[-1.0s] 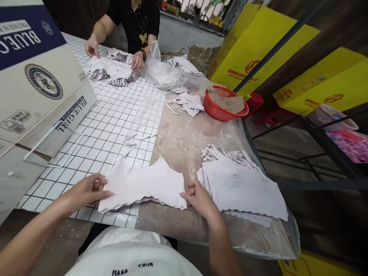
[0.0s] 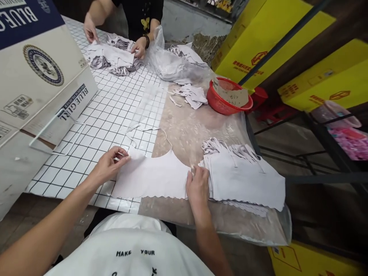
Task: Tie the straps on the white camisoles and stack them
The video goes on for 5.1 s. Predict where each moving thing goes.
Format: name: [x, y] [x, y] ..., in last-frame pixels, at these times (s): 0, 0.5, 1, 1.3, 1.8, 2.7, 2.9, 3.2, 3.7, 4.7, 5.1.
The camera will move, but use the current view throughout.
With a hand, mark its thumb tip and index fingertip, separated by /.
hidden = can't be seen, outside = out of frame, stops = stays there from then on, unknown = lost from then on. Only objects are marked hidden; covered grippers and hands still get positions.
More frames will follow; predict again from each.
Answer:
white scalloped camisole: [152, 178] [157, 183] [158, 192] [154, 196] [153, 195] [164, 194] [165, 195] [159, 198] [152, 207] [174, 151] [187, 169]
left hand: [128, 158]/[123, 159] [126, 181]/[118, 185] [131, 192]/[119, 191] [126, 196]/[120, 204] [133, 213]/[118, 217] [137, 192]/[130, 208] [129, 198]/[126, 207] [116, 198]/[111, 207] [120, 202]/[108, 205] [146, 161]/[143, 155] [202, 151]/[196, 161]
right hand: [191, 173]/[191, 169] [194, 191]/[192, 196] [199, 198]/[197, 202] [193, 205]/[197, 207] [194, 208]/[194, 210] [194, 209]/[195, 215] [195, 209]/[195, 215] [199, 209]/[197, 213] [197, 211]/[194, 217] [194, 172]/[193, 172] [195, 176]/[204, 170]

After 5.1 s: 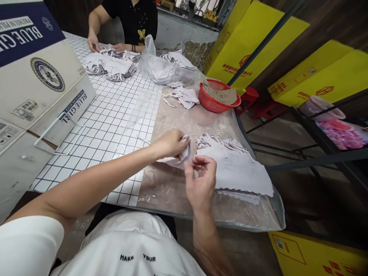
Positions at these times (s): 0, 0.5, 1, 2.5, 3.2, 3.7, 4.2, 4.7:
white scalloped camisole: [178, 156] [167, 139] [156, 88] [132, 161] [131, 165] stops
left hand: [190, 141]/[185, 149] [147, 97]/[152, 100] [107, 68]/[110, 68] [166, 169]/[171, 159] [164, 166]/[167, 165] [164, 166]/[170, 164] [165, 166]/[171, 164] [154, 161]/[155, 159]
right hand: [184, 161]/[192, 156] [189, 157]/[184, 152] [210, 105]/[202, 91] [164, 171]/[152, 161] [163, 161]/[167, 163] [168, 182]/[165, 183] [181, 194]/[177, 197] [161, 152]/[159, 152]

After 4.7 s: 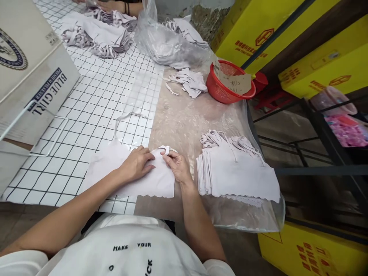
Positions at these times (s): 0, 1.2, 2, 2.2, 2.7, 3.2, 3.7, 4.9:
left hand: [153, 163]/[154, 160] [153, 161]/[153, 164] [151, 167]/[150, 166] stops
right hand: [162, 155]/[159, 153] [160, 155]/[157, 153] [152, 159]/[152, 162] [152, 160]/[151, 162] [153, 161]/[152, 164] [152, 161]/[151, 164] [153, 162]/[152, 165] [166, 135]/[168, 137]

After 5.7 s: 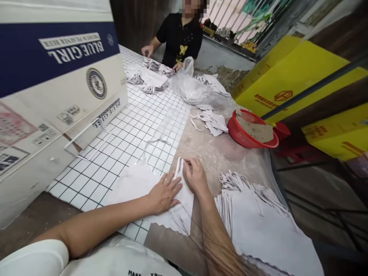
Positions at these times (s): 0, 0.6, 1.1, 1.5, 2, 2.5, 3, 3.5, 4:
white scalloped camisole: [151, 195] [150, 196] [150, 198] [148, 198] [143, 198] [145, 197] [152, 200] stops
left hand: [181, 203]/[183, 186] [139, 178]/[147, 167] [139, 178]/[147, 168] [138, 177]/[146, 171] [138, 176]/[147, 170] [138, 176]/[147, 169] [154, 185]/[155, 181] [153, 183]/[154, 181] [154, 180]/[152, 184]
right hand: [186, 164]/[182, 161] [148, 154]/[146, 157] [150, 169]/[156, 176] [138, 164]/[146, 168] [149, 201]/[148, 206] [159, 201]/[155, 202] [157, 177]/[157, 178] stops

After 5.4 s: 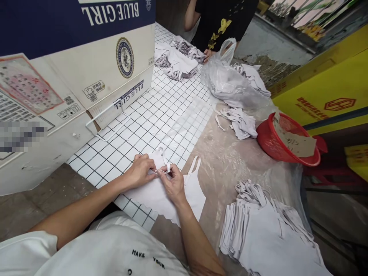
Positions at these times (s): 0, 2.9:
white scalloped camisole: [162, 192] [336, 258]
left hand: [156, 174]/[153, 176] [327, 241]/[325, 232]
right hand: [159, 170]/[161, 171] outside

